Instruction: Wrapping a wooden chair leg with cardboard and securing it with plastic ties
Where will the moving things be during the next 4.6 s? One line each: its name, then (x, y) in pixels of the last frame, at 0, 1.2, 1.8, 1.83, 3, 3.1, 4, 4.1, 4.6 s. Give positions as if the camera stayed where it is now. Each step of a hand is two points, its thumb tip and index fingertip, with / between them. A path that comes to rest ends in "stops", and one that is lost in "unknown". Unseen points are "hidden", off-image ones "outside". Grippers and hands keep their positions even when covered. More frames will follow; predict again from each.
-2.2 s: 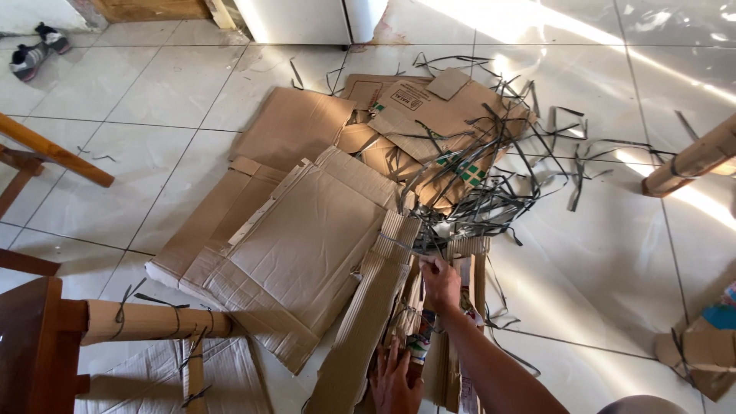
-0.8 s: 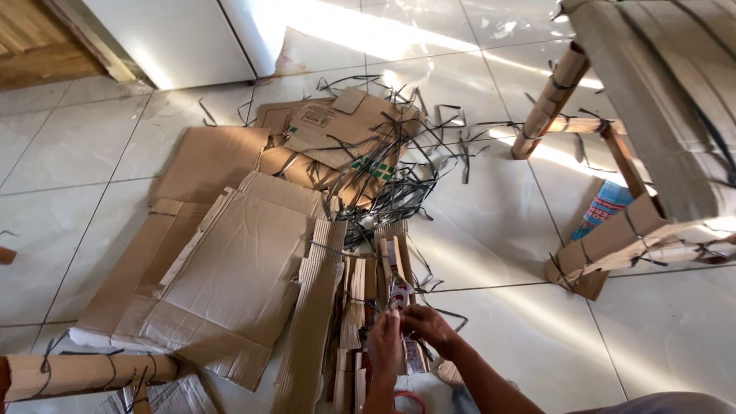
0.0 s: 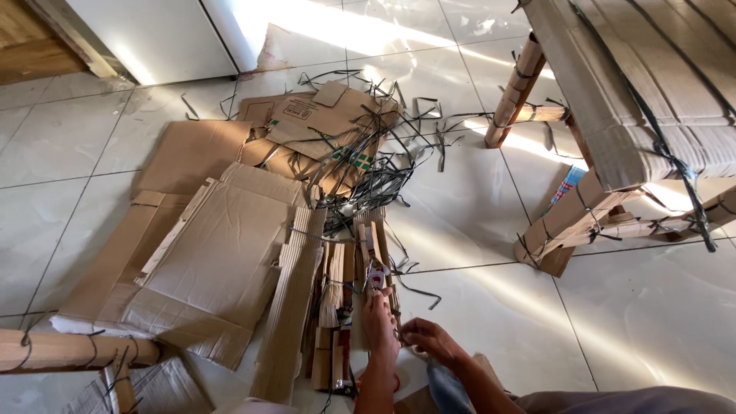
black plastic tie: (393, 322) outside outside outside outside outside outside outside outside
left hand: (377, 294)/(391, 290) outside outside outside outside outside outside outside outside
right hand: (408, 338)/(400, 335) outside outside outside outside outside outside outside outside

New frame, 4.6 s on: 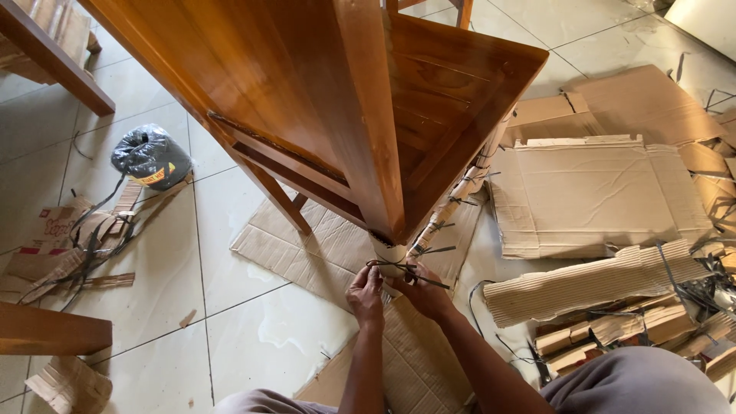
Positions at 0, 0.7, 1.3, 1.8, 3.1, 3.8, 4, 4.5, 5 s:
black plastic tie: (389, 274) (392, 284) (399, 287) (398, 289) (390, 285) (398, 289) stops
left hand: (375, 266)/(372, 262) (381, 282)/(384, 283) (398, 291)/(404, 291) (402, 297)/(406, 294) (387, 287)/(389, 290) (399, 297)/(398, 299) (399, 297)/(396, 298) (392, 291)/(397, 291) (389, 293)/(388, 286)
right hand: (382, 283)/(400, 280) (414, 282)/(410, 276) (409, 307)/(407, 299) (409, 299)/(409, 292) (403, 305)/(405, 295) (410, 306)/(404, 289) (409, 303)/(401, 286) (403, 300)/(400, 291) (403, 293)/(404, 289)

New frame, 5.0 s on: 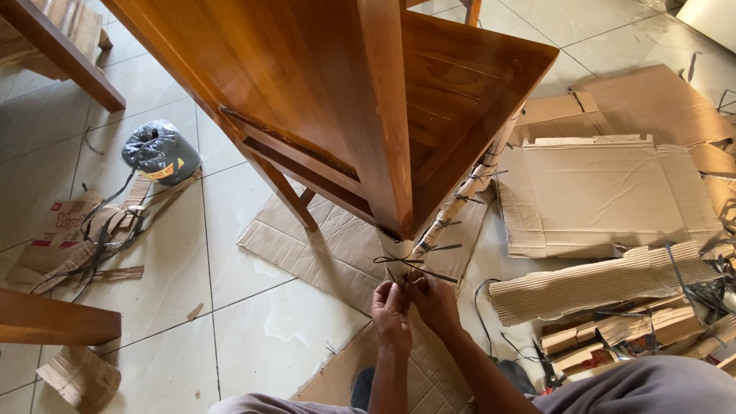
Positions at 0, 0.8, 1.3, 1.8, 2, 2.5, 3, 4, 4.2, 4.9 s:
black plastic tie: (400, 282) (400, 284) (401, 282) (403, 287) (404, 289) (404, 289) (405, 287) (408, 285) (406, 298) (415, 315)
left hand: (393, 288)/(392, 282) (395, 293)/(393, 280) (396, 290)/(399, 286) (391, 295)/(396, 292) (399, 299)/(403, 296) (403, 303)/(406, 300) (394, 296)/(399, 295) (375, 292)/(374, 286) (364, 298)/(367, 294) (315, 293)/(320, 294)
right hand: (407, 288)/(408, 284) (411, 294)/(408, 282) (410, 291)/(406, 283) (428, 279)/(417, 283) (437, 281)/(421, 282) (411, 294)/(407, 298) (412, 290)/(407, 301) (435, 299)/(433, 309) (437, 313)/(429, 314) (493, 347)/(479, 349)

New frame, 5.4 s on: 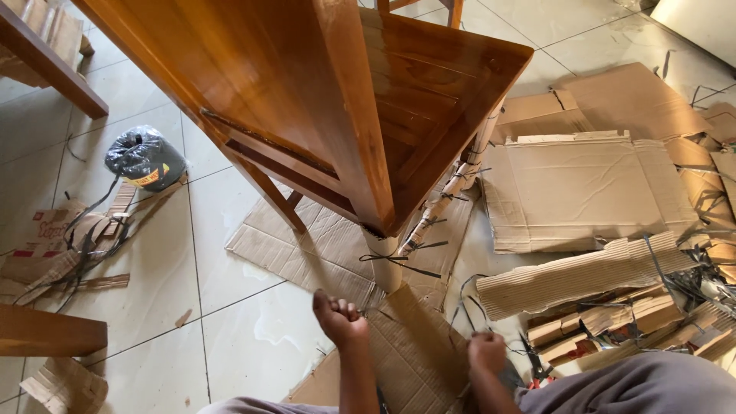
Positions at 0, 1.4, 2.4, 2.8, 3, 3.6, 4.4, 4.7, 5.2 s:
black plastic tie: (462, 316) (392, 263) (386, 270) (388, 270) (385, 269) (387, 288) (391, 282) (390, 284) (387, 287)
left hand: (316, 294)/(321, 300) (375, 237)/(381, 238) (368, 245)/(382, 242) (367, 243)/(383, 248) (367, 254)/(369, 249) (374, 278)/(374, 281) (387, 284)/(391, 282) (389, 283)/(392, 284) (383, 289)/(382, 291)
right hand: (484, 334)/(482, 337) (405, 239)/(409, 243) (402, 253)/(399, 261) (399, 257)/(397, 260) (400, 253)/(397, 260) (402, 273)/(403, 280) (392, 296)/(399, 285) (392, 299)/(397, 294) (391, 300)/(395, 294)

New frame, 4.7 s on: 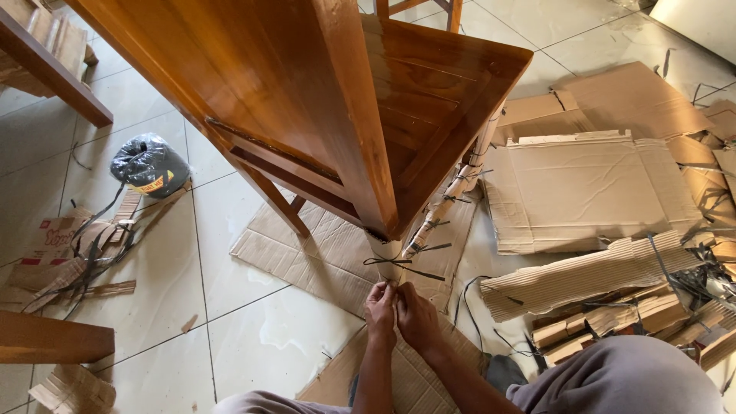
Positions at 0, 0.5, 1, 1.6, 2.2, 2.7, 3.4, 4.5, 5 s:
right hand: (396, 299)/(401, 294) (394, 301)/(398, 294) (401, 308)/(397, 298) (391, 288)/(395, 285) (387, 290)/(386, 287) (398, 297)/(397, 285) (409, 291)/(403, 285) (399, 296)/(397, 289) (400, 294)/(395, 285)

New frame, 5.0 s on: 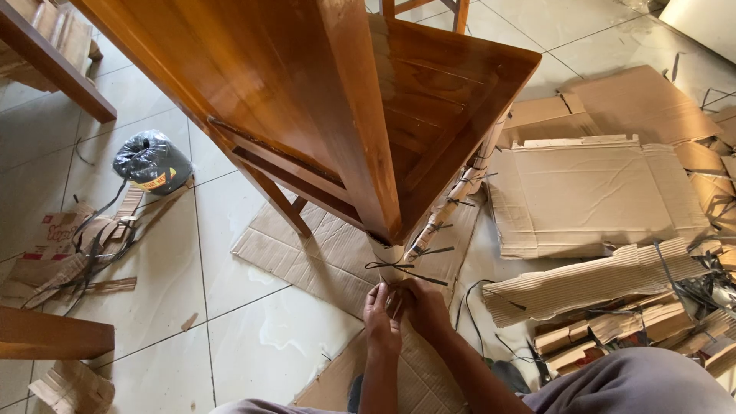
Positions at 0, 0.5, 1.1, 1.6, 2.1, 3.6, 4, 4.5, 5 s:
right hand: (401, 296)/(397, 288) (396, 297)/(394, 284) (401, 295)/(398, 289) (401, 297)/(404, 292) (410, 288)/(412, 283) (405, 276)/(396, 283) (415, 280)/(400, 281) (413, 285)/(400, 281) (406, 285)/(402, 284)

